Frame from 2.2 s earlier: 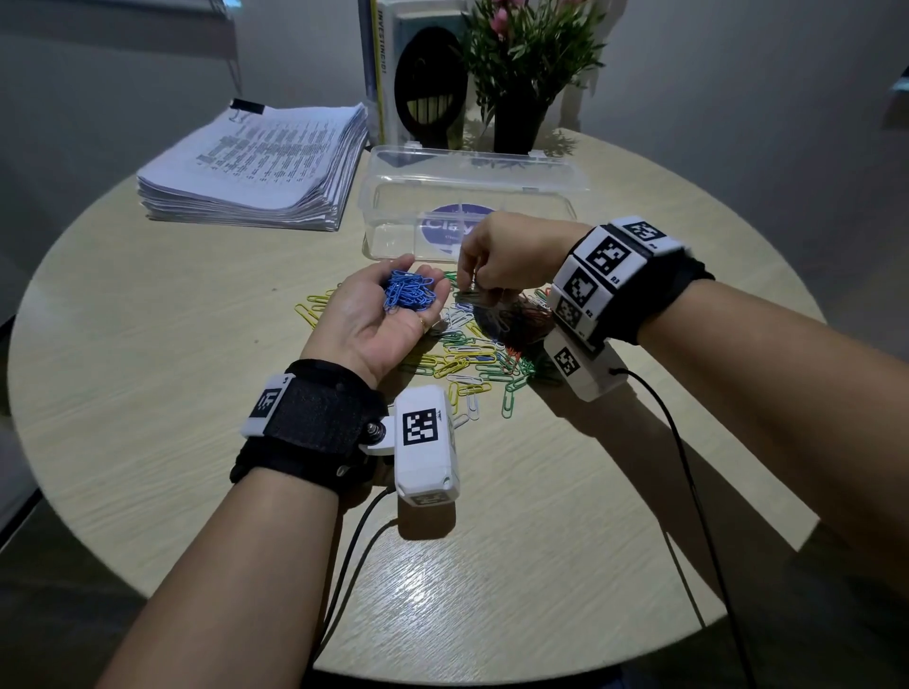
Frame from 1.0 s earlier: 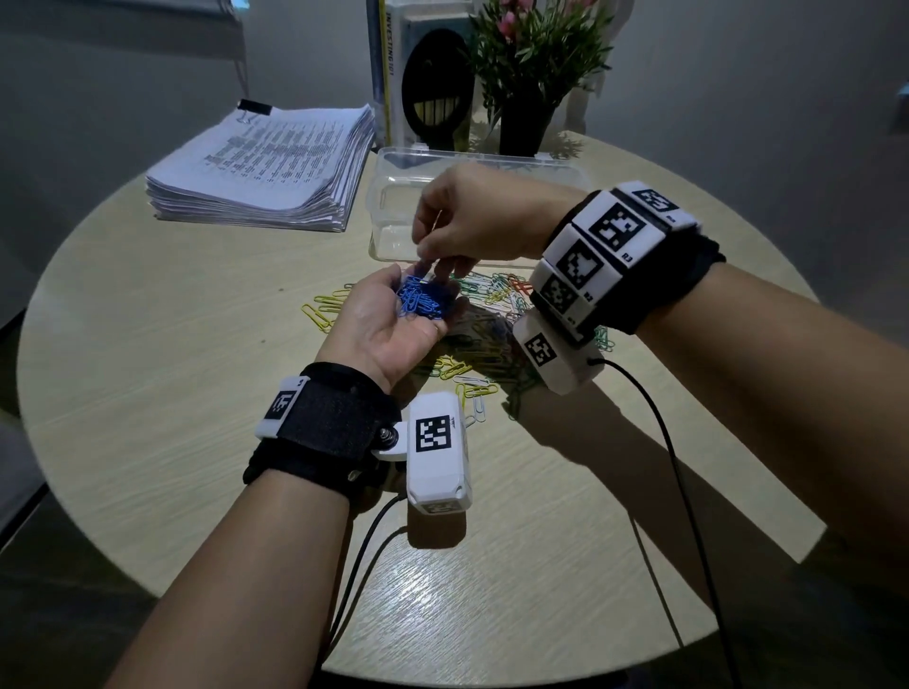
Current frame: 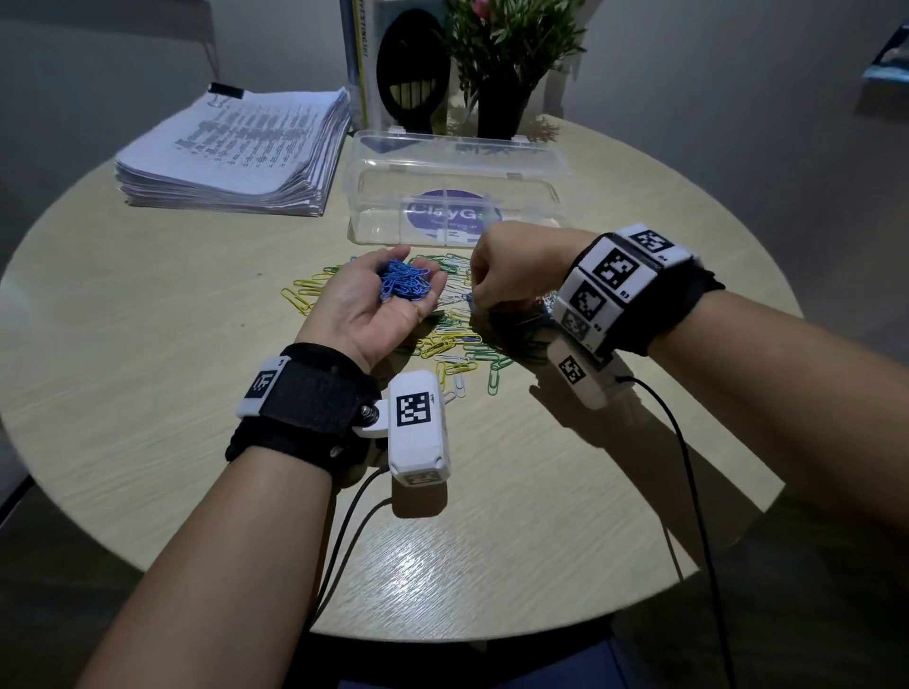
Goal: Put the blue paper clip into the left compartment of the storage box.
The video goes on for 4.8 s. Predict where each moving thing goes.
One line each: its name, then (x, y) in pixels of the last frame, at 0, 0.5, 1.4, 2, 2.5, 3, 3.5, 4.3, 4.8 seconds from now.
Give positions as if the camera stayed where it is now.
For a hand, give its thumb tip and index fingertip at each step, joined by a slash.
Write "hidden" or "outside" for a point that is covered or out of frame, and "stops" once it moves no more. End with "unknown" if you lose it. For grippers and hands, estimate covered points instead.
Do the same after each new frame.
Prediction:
bunch of blue paper clips: (403, 280) (403, 280) (402, 279) (402, 279) (401, 280) (414, 284) stops
left hand: (404, 252)/(417, 249) (402, 254)/(417, 249) (402, 255)/(417, 251) (401, 251)/(416, 251) (399, 253)/(414, 251) (406, 256)/(434, 245) (410, 261)/(435, 253) stops
right hand: (472, 299)/(480, 298) (473, 314)/(461, 318) (472, 312)/(470, 299) (466, 309)/(467, 299) (462, 324)/(465, 319) (414, 254)/(421, 258) (496, 300)/(530, 284) (491, 262)/(483, 257) (485, 263)/(488, 268)

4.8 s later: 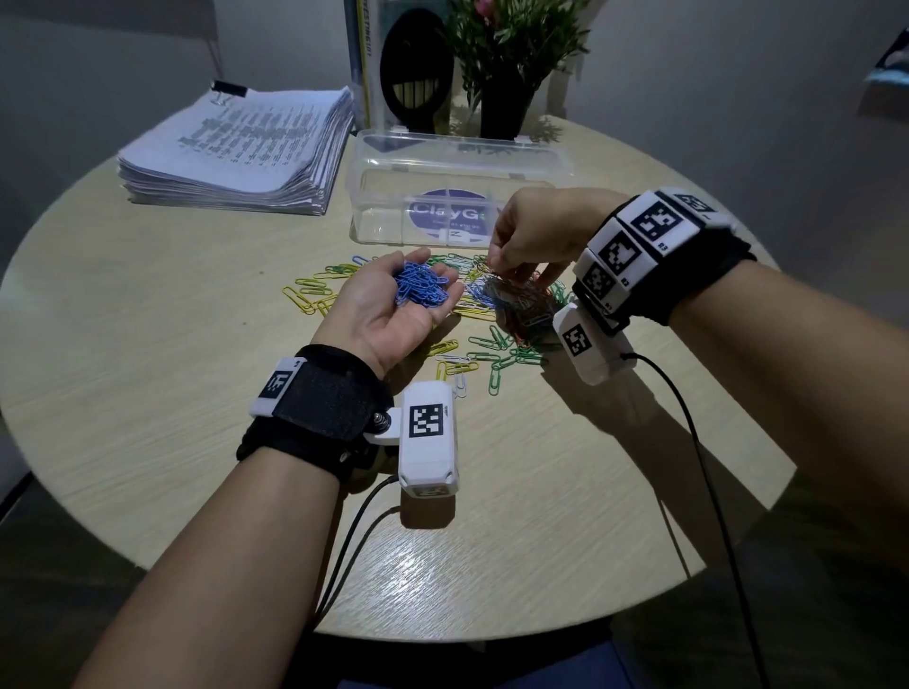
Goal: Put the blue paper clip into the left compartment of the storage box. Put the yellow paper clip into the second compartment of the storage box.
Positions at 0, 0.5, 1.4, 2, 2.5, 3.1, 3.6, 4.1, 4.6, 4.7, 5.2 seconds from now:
bunch of blue paper clips: (420, 284) (420, 283) (423, 285) (418, 283) (417, 281) (422, 284) (427, 281) (439, 251) (379, 157) (372, 149) (396, 193)
left hand: (407, 260)/(436, 255) (405, 262)/(433, 259) (410, 262)/(441, 253) (405, 260)/(434, 254) (406, 259)/(433, 253) (409, 261)/(436, 254) (416, 255)/(443, 254) (426, 227)/(438, 229) (359, 143)/(370, 142) (351, 138)/(361, 139) (380, 139)/(383, 139)
right hand: (487, 263)/(490, 268) (481, 299)/(493, 286) (451, 251)/(450, 251) (474, 286)/(490, 283) (508, 304)/(501, 297) (450, 251)/(450, 250) (537, 189)/(526, 193) (582, 182)/(583, 207) (598, 207)/(590, 222) stops

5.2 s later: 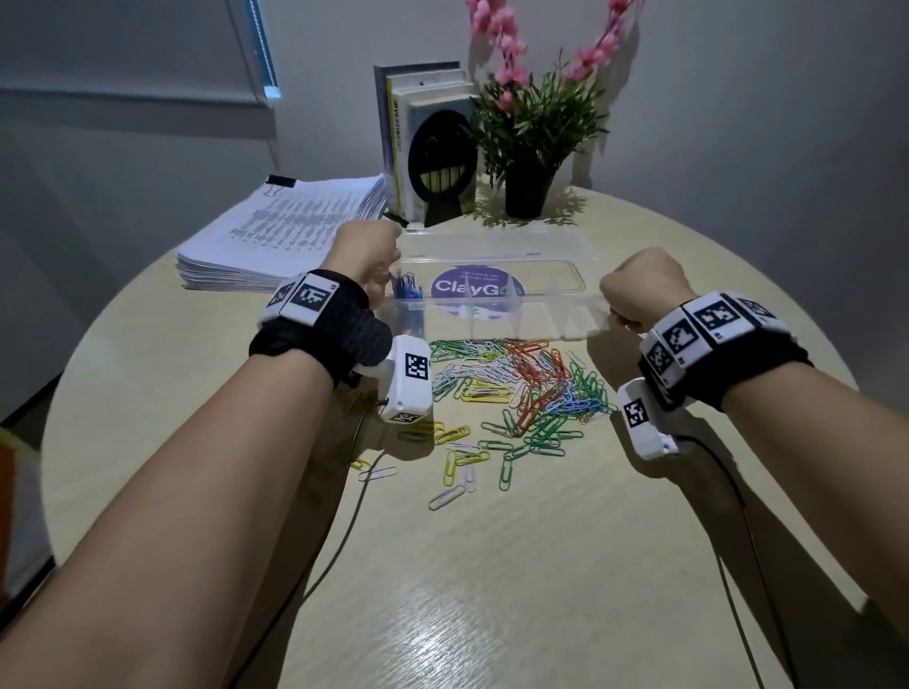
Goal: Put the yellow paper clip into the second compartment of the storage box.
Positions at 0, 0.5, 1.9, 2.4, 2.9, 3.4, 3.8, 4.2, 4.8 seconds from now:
bunch of blue paper clips: (406, 290) (402, 316) stops
small bunch of blue paper clips: (578, 403) (578, 403) (493, 377) hidden hidden hidden (469, 340) hidden hidden
left hand: (399, 233)/(402, 233) (417, 242)/(428, 245) (495, 363)/(516, 341) (555, 416)/(536, 435) (535, 413)/(545, 397) (548, 405)/(548, 400) (485, 294)/(502, 328) (396, 299)/(422, 289) (385, 273)/(412, 274)
right hand: (621, 290)/(610, 306) (627, 296)/(629, 311) (599, 387)/(590, 378) (579, 399)/(586, 383) (584, 402)/(577, 400) (588, 378)/(600, 389) (523, 317)/(526, 312) (492, 304)/(480, 297) (508, 295)/(499, 302)

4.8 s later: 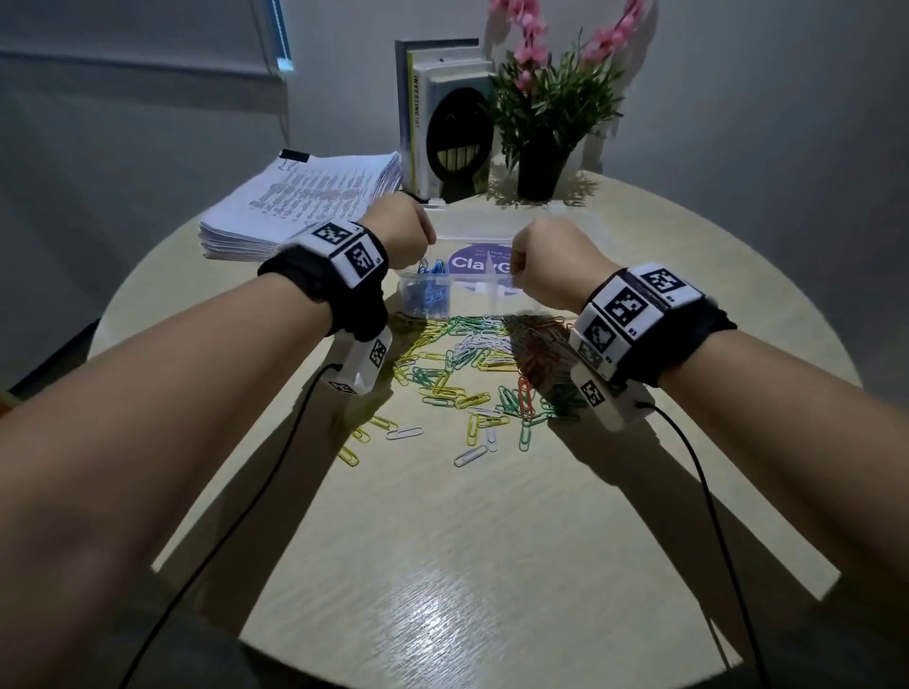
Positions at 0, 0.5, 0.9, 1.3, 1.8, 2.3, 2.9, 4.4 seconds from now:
left hand: (410, 246)/(435, 247) (434, 230)/(435, 227) (384, 346)/(389, 344) (375, 371)/(378, 370) (397, 356)/(391, 349) (398, 363)/(397, 355) (389, 359)/(387, 357) (421, 260)/(414, 266)
right hand: (527, 270)/(518, 277) (492, 274)/(485, 275) (416, 334)/(396, 345) (426, 335)/(420, 340) (446, 310)/(426, 315) (418, 317)/(422, 309) (419, 334)/(431, 324) (462, 273)/(458, 273)

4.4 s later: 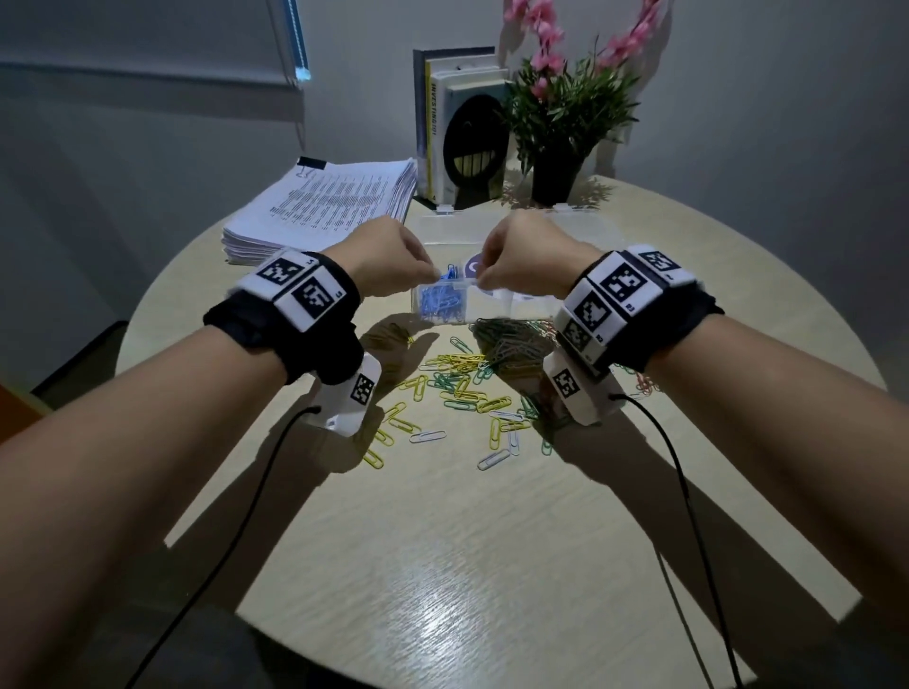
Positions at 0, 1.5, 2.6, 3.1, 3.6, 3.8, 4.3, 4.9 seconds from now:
bunch of yellow paper clips: hidden (377, 323) (382, 328) (389, 330) (337, 330) stops
left hand: (443, 266)/(436, 272) (365, 288)/(380, 287) (370, 289)/(382, 292) (374, 293)/(404, 292) (318, 293)/(336, 289) (316, 293)/(335, 289) (310, 293)/(328, 290) (309, 294)/(327, 291)
right hand: (483, 278)/(479, 279) (451, 339)/(447, 337) (433, 341)/(444, 339) (393, 303)/(393, 302) (396, 324)/(385, 328) (398, 334)/(397, 333) (368, 332)/(364, 328) (387, 349)/(384, 347)

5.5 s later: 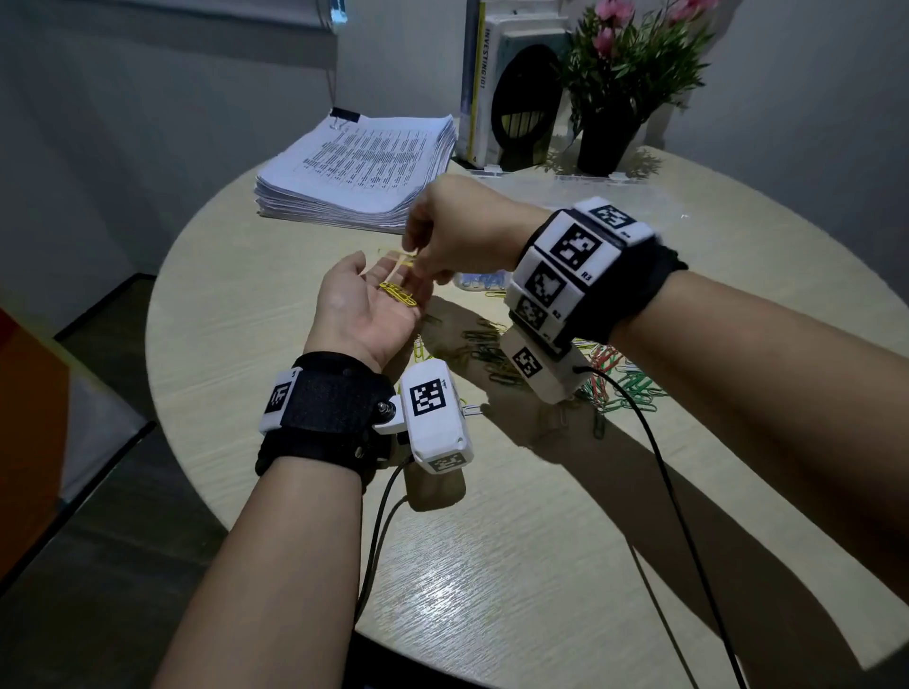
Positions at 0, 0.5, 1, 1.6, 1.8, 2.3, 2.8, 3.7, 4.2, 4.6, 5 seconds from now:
bunch of yellow paper clips: (396, 293) (344, 287) (351, 287) (362, 294) (383, 291) (380, 292) (387, 293) (401, 293) (401, 294) (400, 296) (381, 289)
left hand: (372, 250)/(406, 248) (307, 257)/(339, 242) (325, 255)/(352, 244) (341, 262)/(365, 249) (360, 257)/(396, 247) (360, 262)/(384, 251) (366, 263)/(394, 253) (384, 256)/(416, 247) (376, 262)/(408, 251) (380, 261)/(412, 252) (359, 254)/(390, 246)
right hand: (418, 266)/(410, 253) (432, 295)/(430, 298) (420, 309)/(426, 309) (426, 301)/(428, 301) (399, 269)/(401, 264) (439, 359)/(403, 352) (444, 345)/(435, 340) (431, 287)/(423, 284) (471, 378)/(449, 348) (466, 354)/(458, 344) (447, 369)/(427, 358)

